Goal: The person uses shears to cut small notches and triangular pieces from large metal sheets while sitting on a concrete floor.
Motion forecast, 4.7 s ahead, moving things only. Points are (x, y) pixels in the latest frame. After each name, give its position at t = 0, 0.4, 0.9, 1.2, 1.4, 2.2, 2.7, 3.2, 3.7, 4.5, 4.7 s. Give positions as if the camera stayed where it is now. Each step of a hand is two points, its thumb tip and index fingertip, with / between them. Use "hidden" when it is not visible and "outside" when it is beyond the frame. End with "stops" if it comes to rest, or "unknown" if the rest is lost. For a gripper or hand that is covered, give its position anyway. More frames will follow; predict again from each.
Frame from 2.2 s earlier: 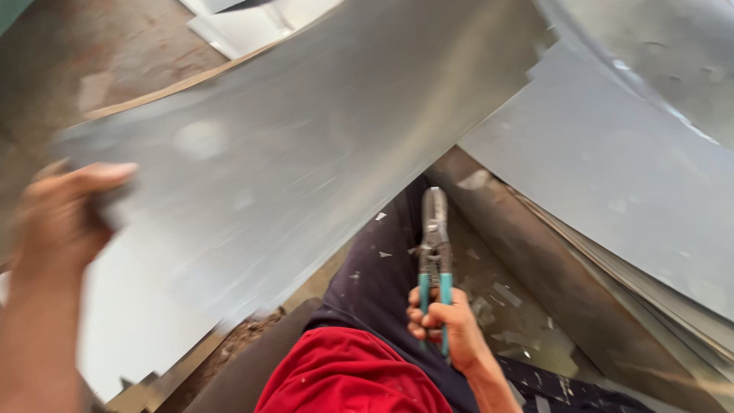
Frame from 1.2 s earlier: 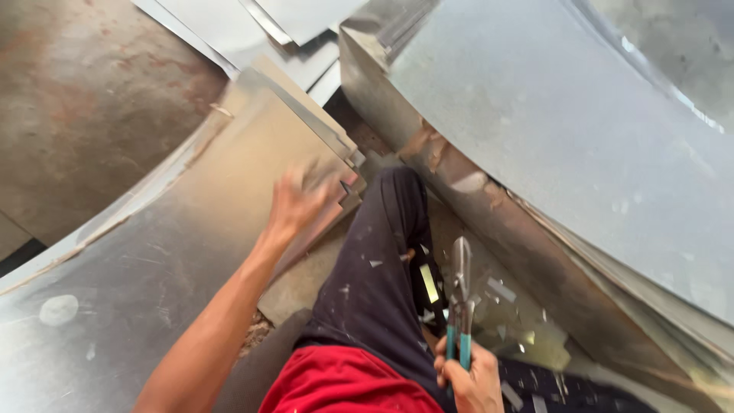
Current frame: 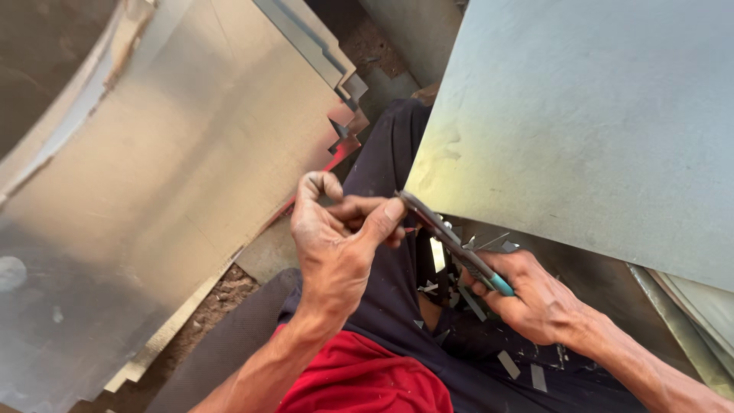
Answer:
teal-handled metal shears: (458, 247) (484, 295) outside (524, 405) (543, 393) (528, 373) (518, 385) (553, 409) outside (497, 368) (499, 340)
large curved metal sheet: (596, 126) (674, 110) (680, 199) (681, 264) (696, 303) (680, 326) (676, 330) (546, 214) (537, 228) (585, 185) (579, 184)
left hand: (394, 205)/(348, 194) (418, 219)/(407, 188) (541, 205)/(535, 233) (563, 276)/(560, 270) (562, 286)/(568, 278) (583, 300)/(580, 292) (622, 228)/(583, 247) (638, 358)/(628, 353) (640, 365)/(635, 356) (501, 252)/(491, 242) (490, 254)/(487, 253)
right hand: (494, 299)/(477, 288) (531, 344)/(527, 329) outside outside outside outside/(486, 385) outside outside/(509, 402) outside outside/(482, 383) outside/(483, 350)

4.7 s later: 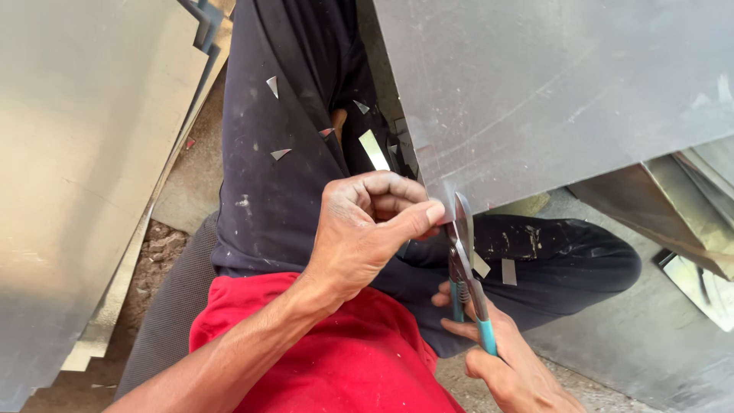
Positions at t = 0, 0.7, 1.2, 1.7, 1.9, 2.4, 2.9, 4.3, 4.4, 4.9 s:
teal-handled metal shears: (464, 273) (471, 278) (474, 276) (463, 292) (503, 322) (513, 294) (530, 296) (523, 305) (523, 303) (499, 319)
large curved metal sheet: (550, 75) (544, 81) (555, 82) (578, 68) (582, 72) (531, 72) (536, 108) (494, 77) (496, 78) (531, 58)
left hand: (434, 206)/(432, 202) (433, 216)/(430, 218) (444, 229)/(439, 227) (437, 214)/(430, 193) (452, 182)/(452, 157) (571, 238)/(561, 226) (579, 253)/(577, 245) (578, 248)/(574, 235) (577, 250)/(572, 237) (610, 257)/(603, 241)
right hand: (480, 368)/(449, 283) (478, 348)/(463, 318) (482, 342)/(473, 317) (473, 348)/(470, 333) (471, 357)/(463, 340) (473, 334)/(475, 281) (485, 333)/(478, 315) (492, 358)/(486, 320) (490, 356)/(481, 335) (464, 370)/(454, 359)

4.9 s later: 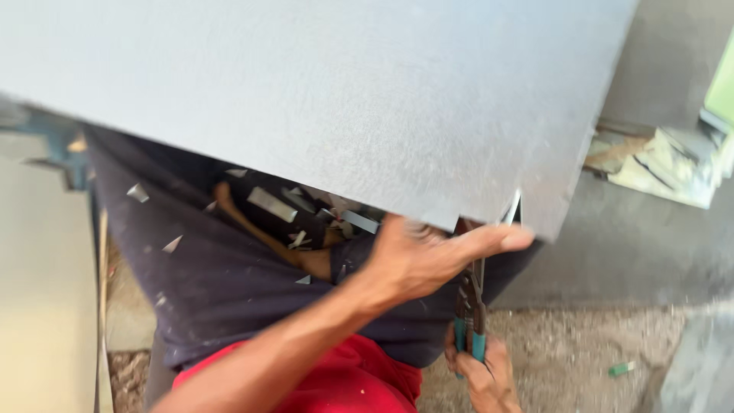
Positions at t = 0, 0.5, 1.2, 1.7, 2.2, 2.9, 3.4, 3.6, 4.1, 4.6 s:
teal-handled metal shears: (471, 293) (481, 294) (456, 270) (436, 301) (453, 268) (313, 256) (319, 245) (335, 250) (412, 290) (417, 275)
large curved metal sheet: (333, 86) (310, 71) (307, 97) (285, 63) outside (269, 31) (255, 51) (286, 59) (296, 128) (281, 137)
left hand: (480, 219)/(482, 202) (380, 257)/(371, 227) (355, 254)/(345, 213) (167, 172)/(219, 162) (129, 225)/(132, 194) (191, 226)/(191, 198) (171, 183)/(177, 201) (147, 139)/(172, 200) (406, 212)/(412, 208) (395, 219)/(401, 209)
right hand: (460, 355)/(449, 348) (509, 350)/(479, 317) (508, 329)/(507, 318) (477, 342)/(468, 333) (449, 317)/(442, 309) (341, 325)/(316, 299) (347, 298)/(339, 296) (366, 306)/(365, 301) (395, 366)/(384, 294) (392, 346)/(382, 296)

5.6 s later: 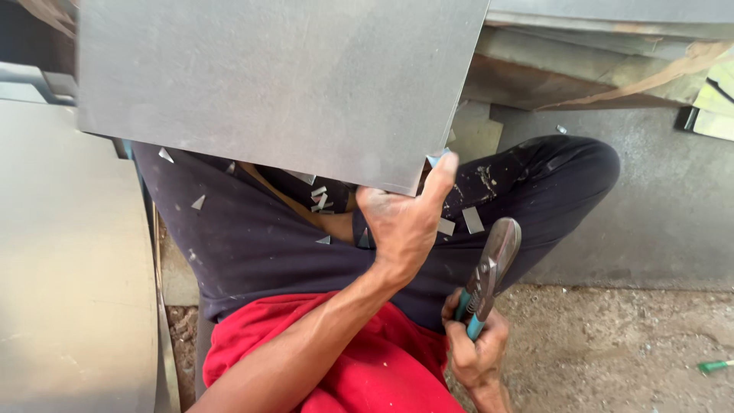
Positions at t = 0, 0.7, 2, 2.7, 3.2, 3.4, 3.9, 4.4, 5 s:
teal-handled metal shears: (484, 285) (476, 249) (386, 248) (388, 247) (455, 288) (451, 281) (452, 289) (373, 257) (431, 253)
large curved metal sheet: (281, 75) (373, 83) (312, 50) (316, 63) (306, 76) (294, 70) (317, 66) (463, 60) outside
left hand: (446, 165)/(436, 166) (504, 183)/(501, 176) (262, 235)/(226, 187) (295, 243)/(291, 222) (382, 224)/(362, 214) (356, 212)/(353, 211) (119, 130)/(141, 137) (294, 210)/(270, 195) (280, 84)/(293, 95)
right hand: (455, 321)/(451, 306) (449, 304)/(435, 274) (426, 313)/(383, 266) (420, 292)/(418, 283) (467, 344)/(459, 327) (463, 335)/(458, 324) (455, 335)/(446, 329) (399, 323)/(374, 286) (443, 313)/(431, 304)

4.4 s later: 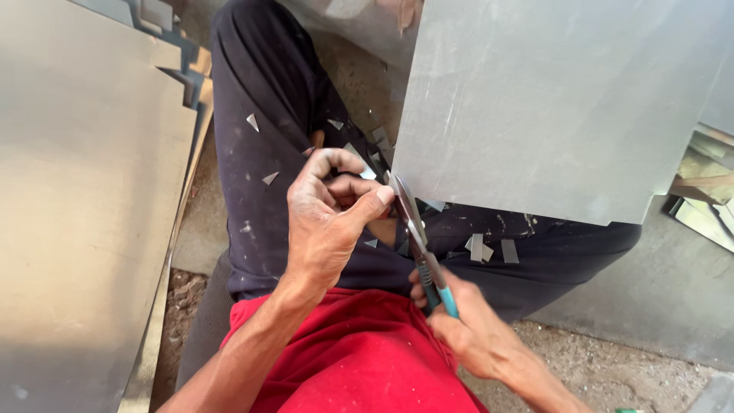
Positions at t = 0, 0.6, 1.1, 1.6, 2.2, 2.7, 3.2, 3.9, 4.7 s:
teal-handled metal shears: (421, 252) (454, 264) (370, 234) (339, 262) (450, 216) (408, 212) (409, 186) (497, 290) (486, 243)
large curved metal sheet: (562, 98) (532, 16) (130, 186) (111, 190) stops
curved metal sheet with a dull band: outside outside outside outside outside outside (498, 9) (465, 15) (582, 97)
left hand: (387, 189)/(364, 169) (413, 69)/(409, 82) outside (48, 48)/outside outside (275, 185)/(261, 180) (288, 182)/(242, 180) (380, 105)/(387, 131) (428, 152)/(440, 140)
right hand: (438, 320)/(413, 280) (453, 322)/(441, 312) (386, 292)/(372, 287) (361, 312)/(353, 309) (450, 274)/(437, 262) (443, 273)/(410, 234) (460, 224)/(460, 221) (487, 337)/(478, 331) (493, 299)/(481, 276)

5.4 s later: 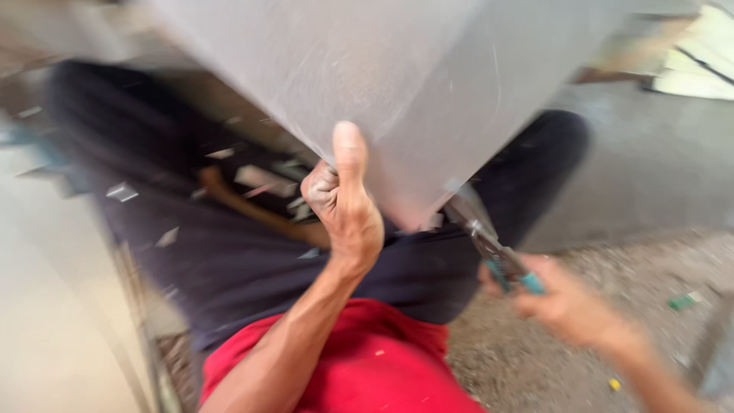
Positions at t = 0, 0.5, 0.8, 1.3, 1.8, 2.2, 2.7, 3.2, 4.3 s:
teal-handled metal shears: (490, 247) (503, 253) (504, 250) (477, 297) (400, 252) (412, 243) (472, 272) (481, 244) (491, 243)
curved metal sheet with a dull band: (390, 75) (359, 99) (356, 109) (391, 82) (364, 58) (378, 60) (367, 65) (339, 77) (278, 47)
left hand: (346, 131)/(345, 190) (506, 165)/(505, 165) (502, 168)/(501, 161) (338, 170)/(329, 184) (311, 238)/(277, 182) (315, 239)/(282, 180) (334, 247)/(318, 238) (489, 179)/(487, 170) (498, 195)/(488, 187)
right hand: (506, 302)/(490, 279) (483, 309)/(469, 282) (484, 303)/(474, 295) (488, 351)/(473, 325) (436, 322)/(390, 264) (440, 299)/(425, 284) (474, 312)/(465, 303) (465, 311)/(449, 257) (480, 296)/(474, 284)

